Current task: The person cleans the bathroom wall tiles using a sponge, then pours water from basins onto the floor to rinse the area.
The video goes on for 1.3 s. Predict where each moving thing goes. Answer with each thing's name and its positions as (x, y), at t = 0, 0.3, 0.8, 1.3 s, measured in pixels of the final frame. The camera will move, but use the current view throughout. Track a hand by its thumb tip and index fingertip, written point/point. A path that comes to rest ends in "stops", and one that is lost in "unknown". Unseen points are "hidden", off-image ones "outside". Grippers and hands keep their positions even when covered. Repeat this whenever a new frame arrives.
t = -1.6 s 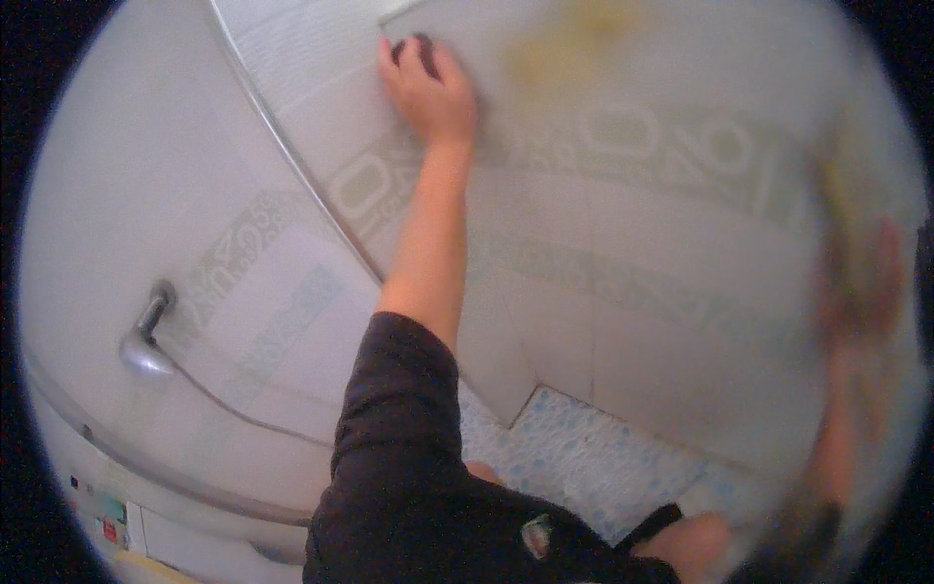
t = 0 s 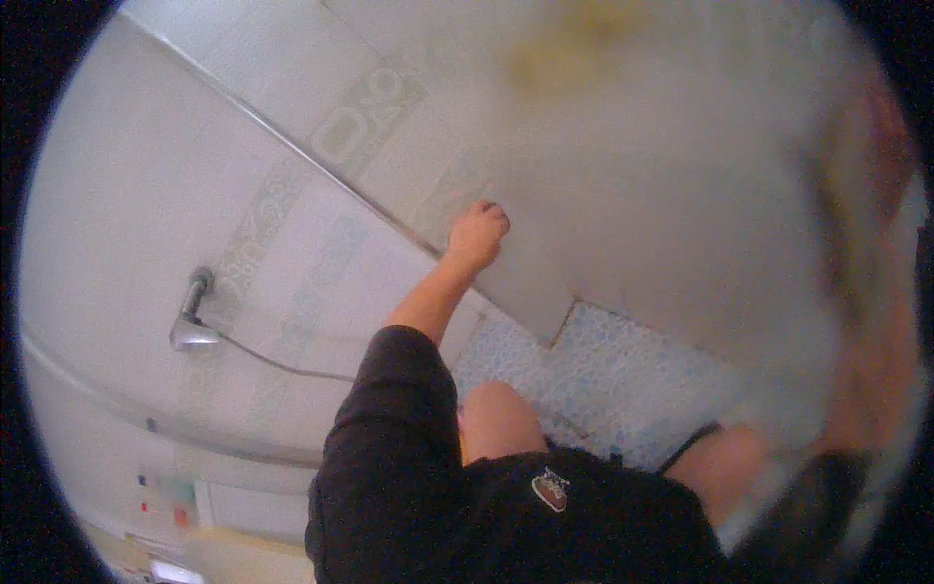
dark scrubbing sponge: (495, 215) (438, 80) (510, 138) outside
left hand: (486, 229)/(493, 216) (451, 99)/(431, 79) (535, 137)/(503, 121) outside

